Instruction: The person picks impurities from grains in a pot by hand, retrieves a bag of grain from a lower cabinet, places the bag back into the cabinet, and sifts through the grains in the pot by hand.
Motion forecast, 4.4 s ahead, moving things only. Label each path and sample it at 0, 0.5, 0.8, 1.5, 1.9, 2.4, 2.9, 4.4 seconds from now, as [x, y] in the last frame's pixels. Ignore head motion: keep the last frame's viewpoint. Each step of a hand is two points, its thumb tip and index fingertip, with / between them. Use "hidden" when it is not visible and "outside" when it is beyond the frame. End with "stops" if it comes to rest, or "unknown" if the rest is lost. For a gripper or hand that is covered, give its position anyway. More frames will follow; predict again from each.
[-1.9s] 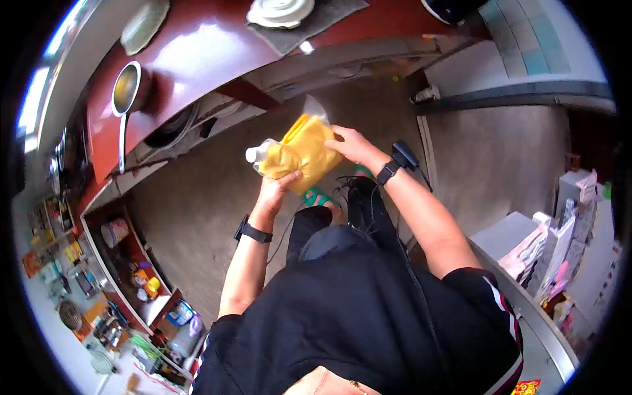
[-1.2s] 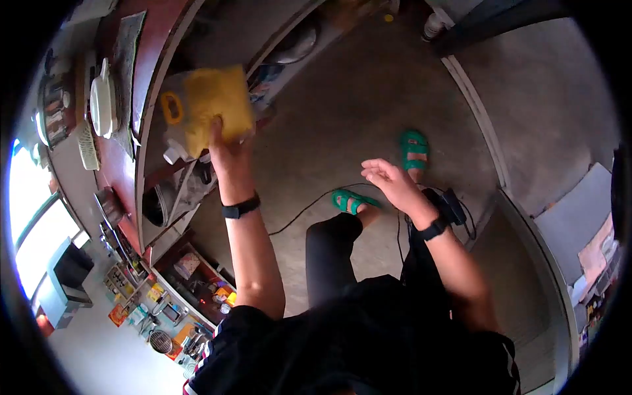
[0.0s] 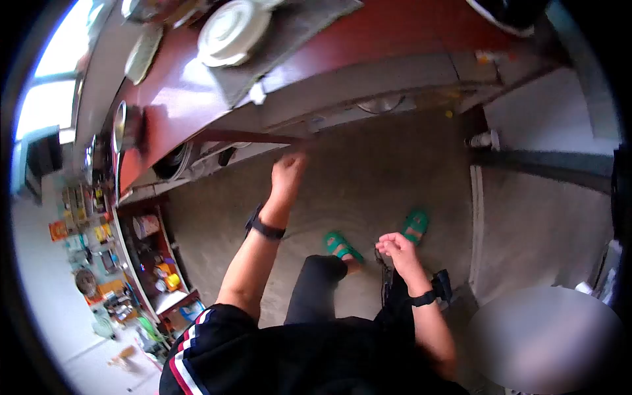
steel saucepan with long handle: [126, 126] [126, 126] [126, 127] [122, 164] [114, 218] [119, 247] [111, 253] [108, 251]
left hand: [300, 156]/[302, 156] [114, 207]/[108, 204] [111, 196]/[110, 189] [111, 218]/[113, 219] [110, 258]/[112, 258] [119, 277]/[121, 279] [111, 275]/[113, 278] [108, 271]/[108, 273]
right hand: [386, 243]/[382, 241] [255, 247]/[253, 248] [138, 250]/[147, 242] [87, 178]/[91, 179] [106, 223]/[106, 216] [118, 245]/[117, 240] [110, 258]/[111, 258] [101, 254]/[103, 255]

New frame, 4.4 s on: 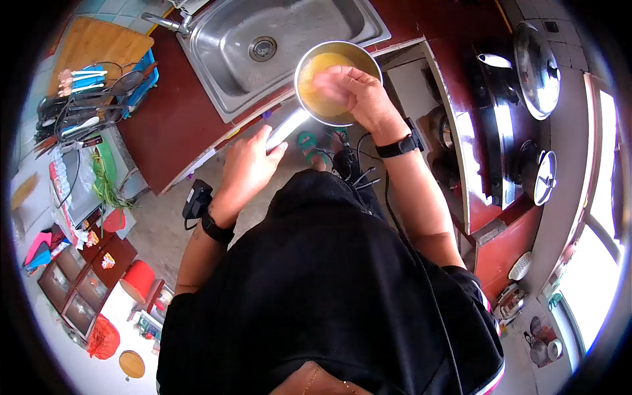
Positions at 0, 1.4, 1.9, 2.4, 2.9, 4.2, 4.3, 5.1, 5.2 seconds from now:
steel saucepan with long handle: [338, 83] [337, 97] [332, 96] [321, 95] [320, 99] [332, 104] [331, 103] [325, 99] [319, 97]
left hand: [283, 144]/[266, 141] [286, 157]/[269, 157] [281, 158]/[267, 153] [275, 159]/[260, 156] [274, 160]/[260, 157] [281, 158]/[269, 151] [281, 158]/[269, 151] [281, 153]/[268, 149] [278, 153]/[265, 147]
right hand: [340, 76]/[327, 70] [342, 82]/[326, 82] [332, 83]/[322, 83] [313, 97]/[310, 99] [325, 82]/[320, 83] [327, 108]/[331, 111] [332, 104]/[335, 105] [381, 91]/[371, 88] [386, 103]/[377, 98]

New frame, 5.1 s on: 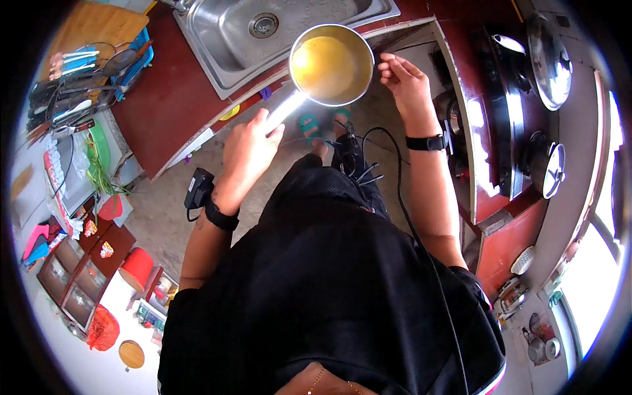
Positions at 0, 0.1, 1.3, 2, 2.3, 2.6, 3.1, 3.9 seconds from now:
steel saucepan with long handle: [331, 65] [324, 63] [338, 69] [375, 71] [381, 71] [397, 86] [430, 95] [455, 94]
left hand: [281, 126]/[265, 121] [277, 125]/[262, 120] [289, 130]/[276, 125] [321, 127]/[307, 120] [328, 126]/[314, 119] [340, 136]/[326, 126] [378, 136]/[366, 128] [401, 127]/[391, 118]
right hand: [392, 62]/[381, 58] [396, 78]/[386, 72] [331, 83]/[328, 79] [361, 77]/[347, 59] [396, 74]/[394, 63] [388, 82]/[390, 70] [398, 105]/[401, 106] [450, 86]/[451, 86]

